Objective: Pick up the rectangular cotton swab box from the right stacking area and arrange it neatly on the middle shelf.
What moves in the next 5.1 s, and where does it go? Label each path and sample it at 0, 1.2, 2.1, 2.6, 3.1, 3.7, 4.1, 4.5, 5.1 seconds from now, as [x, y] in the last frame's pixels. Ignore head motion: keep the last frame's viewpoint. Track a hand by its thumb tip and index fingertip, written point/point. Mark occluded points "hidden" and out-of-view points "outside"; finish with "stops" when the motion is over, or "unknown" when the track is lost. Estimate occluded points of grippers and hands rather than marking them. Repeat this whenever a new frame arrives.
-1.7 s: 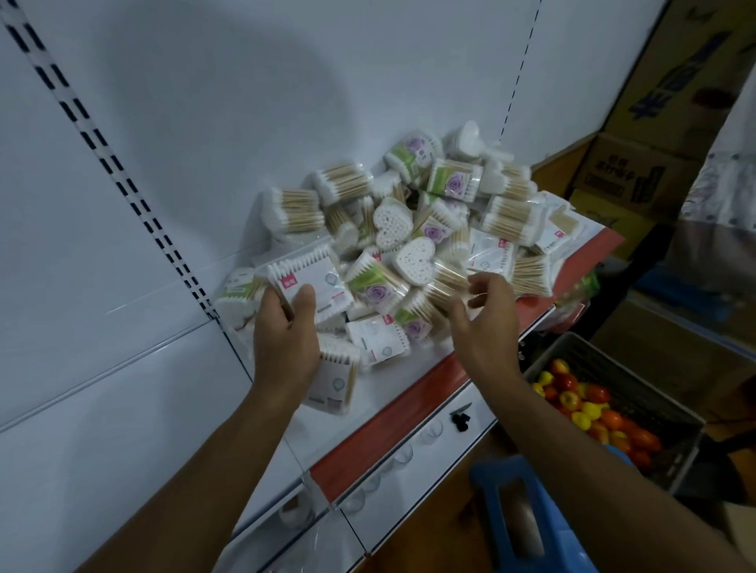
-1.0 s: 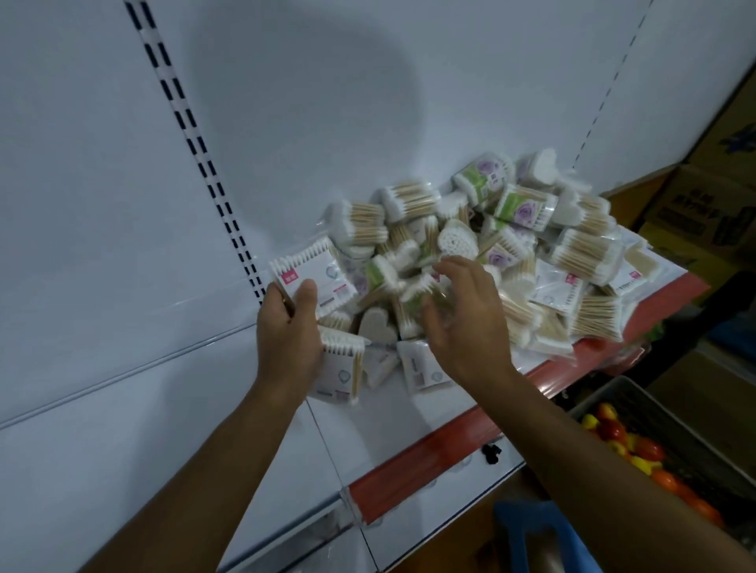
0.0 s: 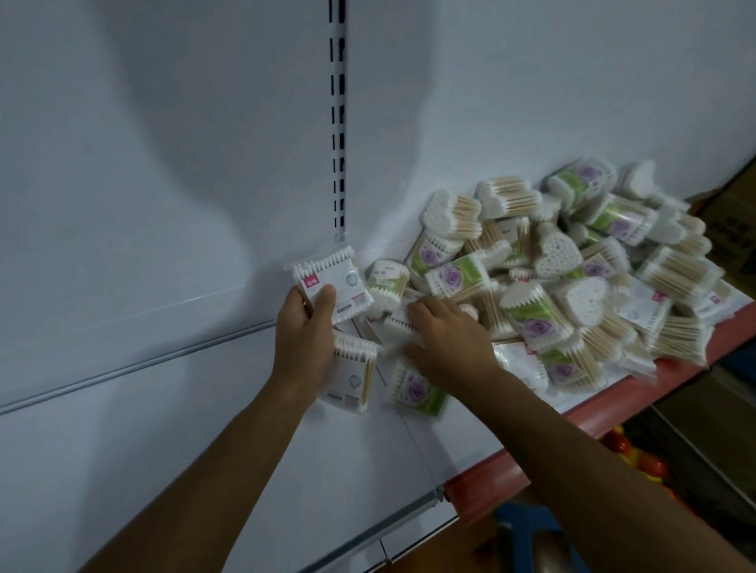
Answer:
rectangular cotton swab pack, red logo: [332, 285] [111, 365] outside outside outside outside outside stops
rectangular cotton swab pack, red logo: [348, 371] [161, 467] outside outside outside outside outside outside outside
rectangular cotton swab pack, red logo: [399, 325] [186, 360] outside outside outside stops
left hand: [327, 286]/[335, 284] [85, 386]/[112, 370] outside outside outside outside outside outside outside
right hand: [406, 347]/[413, 315] [181, 391]/[190, 361] outside outside outside outside outside outside outside

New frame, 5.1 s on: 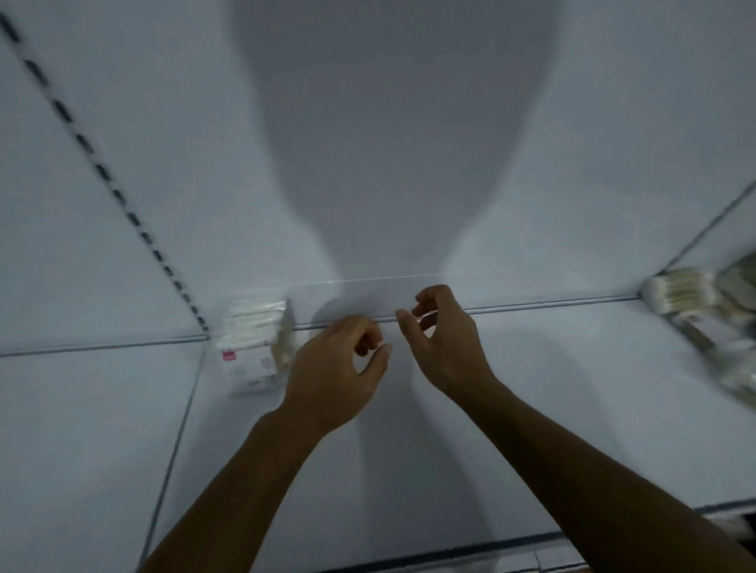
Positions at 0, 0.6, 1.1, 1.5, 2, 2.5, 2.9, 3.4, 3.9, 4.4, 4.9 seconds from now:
heart-shaped cotton swab box: outside outside outside outside [752, 326] [719, 355] [594, 483] hidden outside outside outside
heart-shaped cotton swab box: [679, 291] [679, 291] [679, 291] [679, 291] [673, 291] [612, 287] [471, 333] outside outside outside outside
left hand: [391, 345]/[379, 346] [742, 357]/[725, 322] [739, 310]/[726, 307] [680, 301]/[684, 284] [659, 293]/[646, 289] [605, 293]/[607, 307] [488, 350]/[449, 332] outside outside outside outside
right hand: [397, 309]/[414, 299] outside outside [708, 317]/[700, 302] [656, 305]/[701, 270] [628, 318]/[627, 258] [476, 338]/[464, 278] outside outside outside outside

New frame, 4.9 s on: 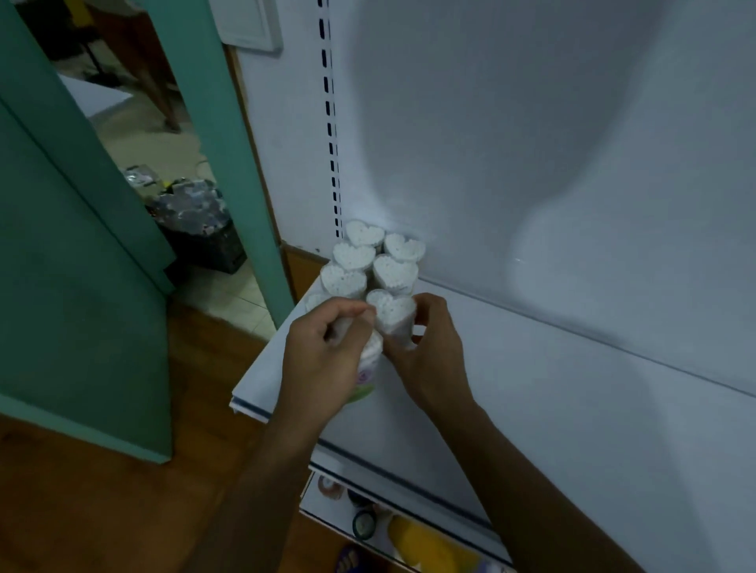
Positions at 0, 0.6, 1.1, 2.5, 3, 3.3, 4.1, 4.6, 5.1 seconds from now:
heart-shaped cotton swab box: [365, 364] [362, 358] [383, 349] hidden hidden hidden hidden hidden hidden
left hand: [368, 314]/[377, 311] [375, 310]/[379, 294] [411, 317]/[409, 281] [460, 311]/[452, 280] outside unknown
right hand: [371, 330]/[402, 304] [377, 325]/[413, 294] [386, 367]/[397, 316] [465, 349]/[501, 316] outside outside unknown

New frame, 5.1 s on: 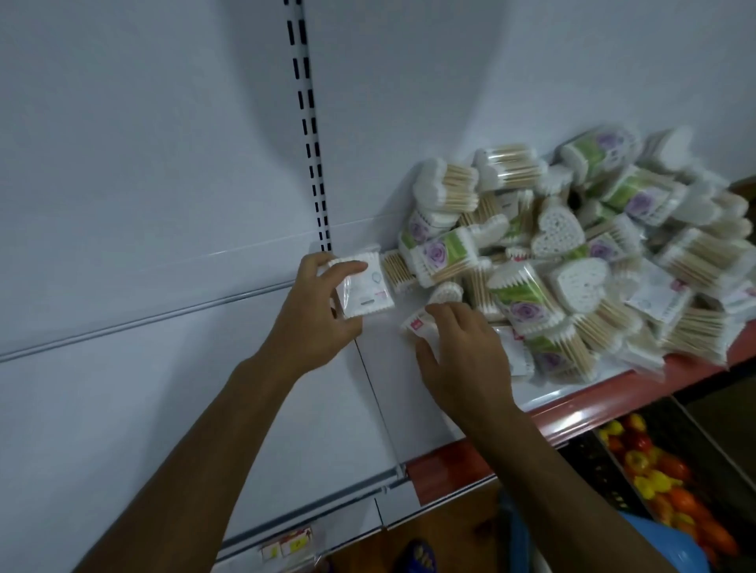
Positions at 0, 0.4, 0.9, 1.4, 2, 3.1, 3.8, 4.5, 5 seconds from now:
rectangular cotton swab pack, red logo: [361, 284] [336, 296] [335, 265] [382, 270] [331, 283] outside outside outside outside
rectangular cotton swab pack, red logo: [423, 327] [415, 331] [353, 329] [386, 351] [313, 376] outside outside outside outside
rectangular cotton swab pack, red logo: [515, 351] [515, 351] [515, 351] [490, 346] [371, 335] [1, 416] outside outside outside
left hand: [363, 320]/[359, 264] [337, 316]/[340, 284] [349, 275]/[338, 248] [389, 290]/[385, 257] [329, 273]/[342, 273] outside outside outside outside
right hand: [417, 339]/[430, 318] [418, 335]/[422, 337] [326, 364]/[339, 339] [473, 379]/[497, 352] [365, 371]/[371, 339] [28, 406]/[12, 379] outside outside outside

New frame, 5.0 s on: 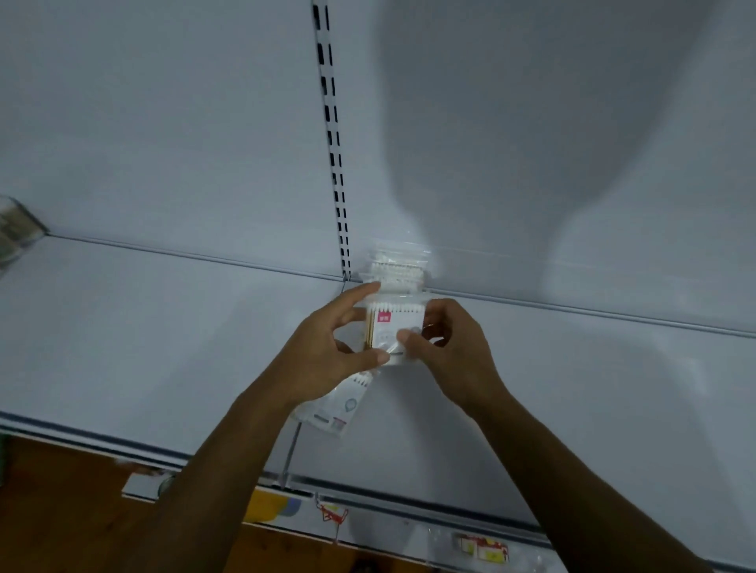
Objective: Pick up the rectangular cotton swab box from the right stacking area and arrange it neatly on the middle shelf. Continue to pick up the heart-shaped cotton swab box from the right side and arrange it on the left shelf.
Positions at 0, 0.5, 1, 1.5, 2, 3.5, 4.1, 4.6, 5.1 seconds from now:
rectangular cotton swab pack, red logo: [335, 402] [335, 361] [378, 342] [390, 358] [404, 363] stops
left hand: [388, 351]/[378, 282] [345, 296]/[351, 288] [374, 258]/[382, 259] [379, 342]/[374, 325] [444, 317]/[440, 279] outside outside outside outside
right hand: [400, 327]/[414, 311] [393, 336]/[417, 325] [371, 351]/[391, 336] [391, 371]/[421, 365] [439, 365]/[475, 328] outside outside outside outside

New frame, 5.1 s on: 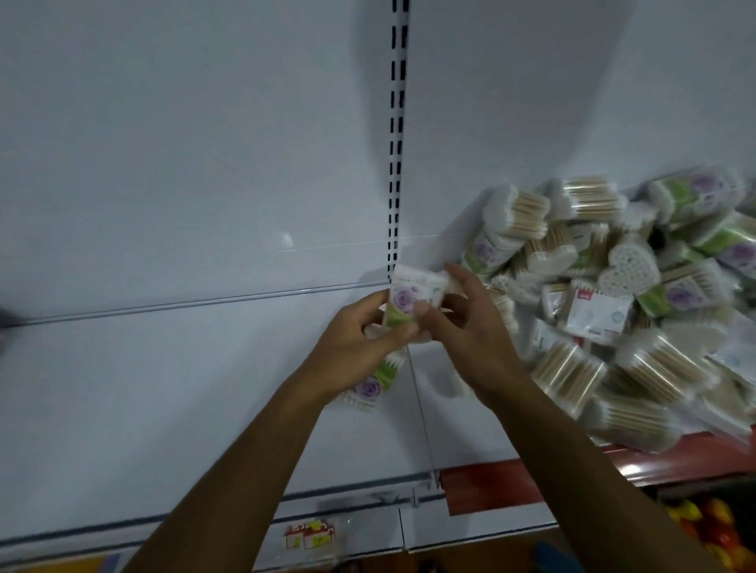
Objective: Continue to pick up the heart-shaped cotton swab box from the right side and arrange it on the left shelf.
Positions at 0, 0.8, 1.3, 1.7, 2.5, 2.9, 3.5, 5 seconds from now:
heart-shaped cotton swab box: [374, 377] outside outside outside outside outside outside outside
heart-shaped cotton swab box: [415, 302] outside outside outside outside outside hidden outside
left hand: [417, 315]/[416, 291] outside outside outside outside outside outside outside
right hand: [417, 302]/[435, 265] outside outside outside outside outside outside outside

